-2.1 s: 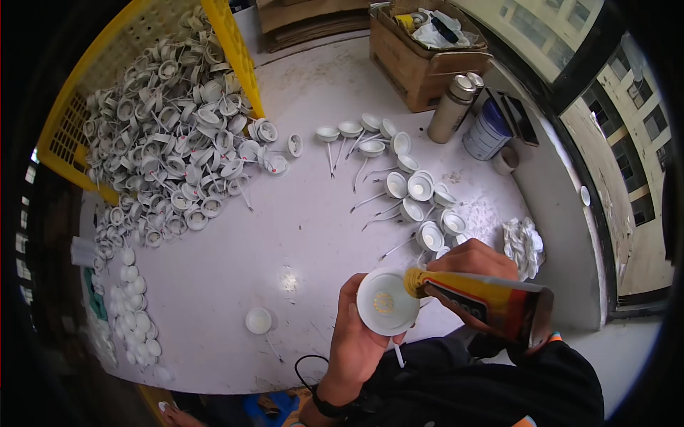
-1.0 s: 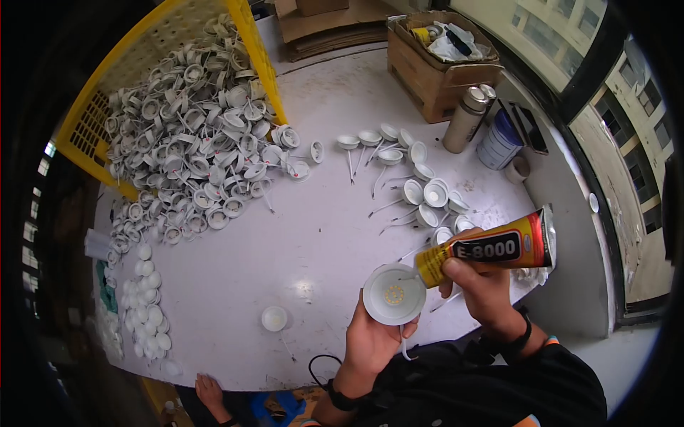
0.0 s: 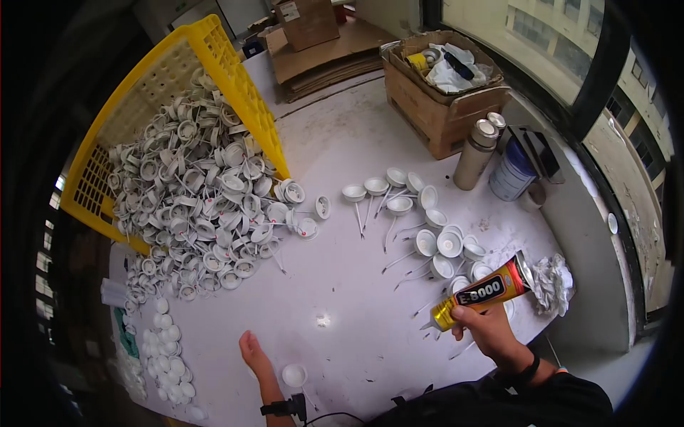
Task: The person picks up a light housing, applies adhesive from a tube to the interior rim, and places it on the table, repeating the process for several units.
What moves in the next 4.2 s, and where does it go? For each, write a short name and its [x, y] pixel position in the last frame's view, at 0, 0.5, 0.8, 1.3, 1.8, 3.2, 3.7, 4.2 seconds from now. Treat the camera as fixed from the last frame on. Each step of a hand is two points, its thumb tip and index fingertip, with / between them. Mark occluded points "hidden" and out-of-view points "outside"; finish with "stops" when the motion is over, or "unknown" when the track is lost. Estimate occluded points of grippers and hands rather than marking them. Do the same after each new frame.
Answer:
E-8000 adhesive tube: [481, 292] [489, 247] [491, 250] [509, 303] [491, 363] [487, 397] [472, 372] [490, 354]
white round light housing: [265, 347] [300, 262] [300, 262] hidden hidden hidden hidden hidden
white round light housing: [354, 193] [355, 189] [346, 203] [405, 345] [410, 392] [404, 399] [406, 393] [397, 398]
left hand: [250, 336]/[248, 332] [353, 194]/[352, 205] [344, 207]/[347, 214] [361, 340]/[399, 325] [383, 379]/[407, 356] [374, 390]/[389, 357] [379, 380]/[399, 355] [369, 379]/[406, 365]
right hand: [455, 310]/[454, 304] [470, 258]/[469, 259] [471, 261]/[471, 259] [475, 320]/[476, 304] [449, 374]/[447, 353] [457, 391]/[457, 378] [417, 393]/[425, 376] [450, 371]/[453, 349]

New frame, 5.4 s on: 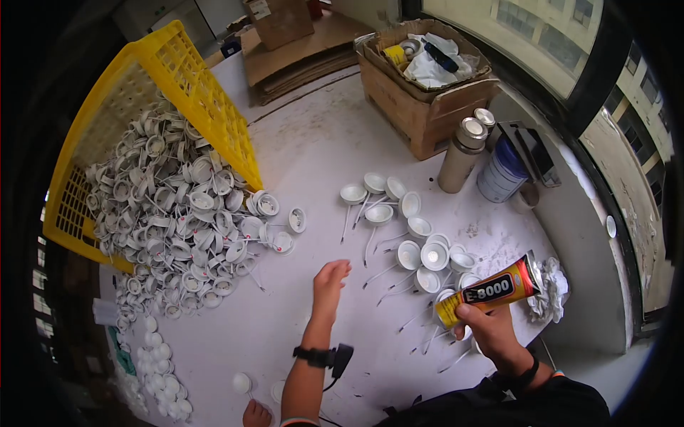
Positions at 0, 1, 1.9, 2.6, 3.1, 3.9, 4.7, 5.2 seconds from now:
E-8000 adhesive tube: [488, 290] [496, 336] [478, 413] outside outside [458, 412] [554, 410] [591, 383]
white round light housing: [378, 213] [358, 342] [402, 418] [401, 417] [387, 420] [392, 419] [248, 401] [248, 407]
left hand: [343, 264]/[347, 263] [337, 340]/[361, 331] [362, 417]/[400, 393] [365, 420]/[397, 394] [350, 426]/[379, 395] [353, 420]/[390, 398] [237, 401]/[247, 397] [460, 365]/[452, 359]
right hand: [461, 308]/[457, 305] [458, 356]/[459, 338] [430, 418]/[433, 403] [422, 420]/[424, 409] outside [407, 423]/[412, 407] [531, 418]/[529, 406] [578, 389]/[574, 383]

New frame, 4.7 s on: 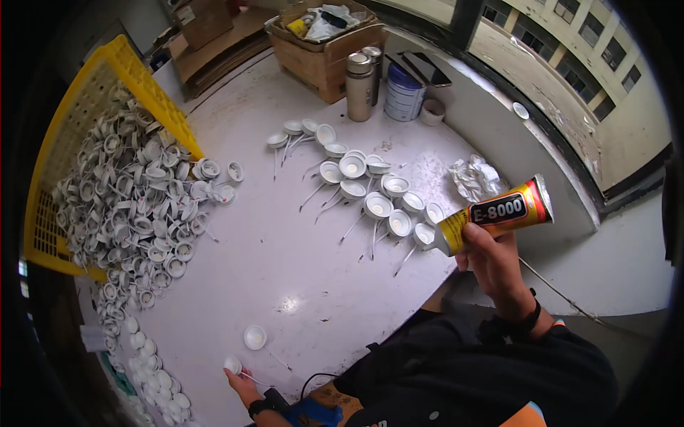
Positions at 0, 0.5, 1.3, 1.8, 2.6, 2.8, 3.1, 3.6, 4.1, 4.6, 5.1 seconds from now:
E-8000 adhesive tube: [496, 213] [549, 217] [556, 216] [537, 268] [517, 294] [519, 296] [517, 303] [512, 317] [464, 299] [460, 291] [412, 303]
white round light housing: [424, 235] [424, 235] [456, 256] [447, 302] [436, 317] [440, 319] [441, 318] [422, 315] [393, 315] [350, 325] [244, 370]
left hand: [222, 369]/[231, 364] [407, 253]/[399, 252] [427, 254]/[447, 248] [407, 293]/[436, 275] [399, 318]/[420, 288] [404, 318]/[423, 289] [404, 320]/[426, 290] [388, 317]/[406, 287] [355, 312]/[386, 288] [322, 320]/[351, 295] [231, 379]/[242, 364]
right hand: [471, 225]/[464, 220] [535, 223]/[528, 222] [536, 225]/[533, 215] [491, 278]/[492, 260] [470, 297]/[472, 278] [470, 298]/[473, 281] [462, 310]/[462, 294] [478, 314]/[479, 295] [410, 318]/[412, 304] [414, 307]/[422, 284] [384, 318]/[388, 297]

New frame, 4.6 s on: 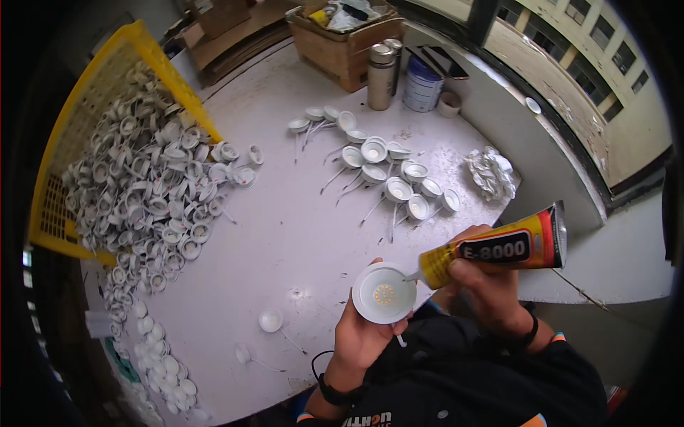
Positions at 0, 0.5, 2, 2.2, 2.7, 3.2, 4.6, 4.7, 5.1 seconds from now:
E-8000 adhesive tube: [493, 250] [448, 265] [523, 129] [525, 135] [534, 157] [530, 165] [539, 187] [533, 174] [519, 168]
white round light housing: [384, 292] [260, 352] [256, 333] stops
white round light housing: [399, 189] [399, 189] [393, 211] [384, 217] [456, 215] [471, 211] [462, 214] stops
left hand: [354, 289]/[382, 265] [245, 362]/[257, 346] [388, 212]/[373, 212] [390, 221]/[383, 221] [422, 206]/[443, 195] [444, 209]/[452, 196] [434, 216]/[439, 200] stops
right hand: [452, 265]/[457, 245] [421, 280]/[422, 263] [511, 135]/[505, 137] [511, 141]/[505, 142] [508, 170]/[504, 156] [496, 181]/[493, 162] [507, 200]/[504, 188] [508, 202]/[500, 185] [486, 176]/[483, 167]

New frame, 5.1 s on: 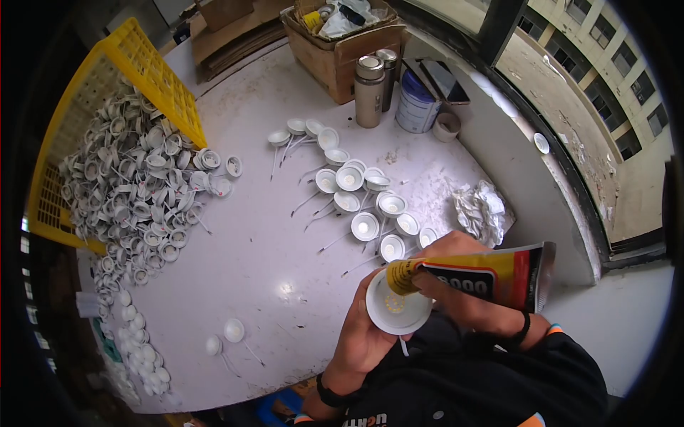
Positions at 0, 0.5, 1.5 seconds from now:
E-8000 adhesive tube: [472, 278] [474, 256] [531, 228]
white round light housing: [399, 301] [302, 301] hidden
left hand: [357, 297]/[386, 272] [270, 306]/[299, 287] [391, 251]/[378, 247]
right hand: [422, 282]/[423, 269] [433, 272]/[437, 253] [507, 237]/[504, 224]

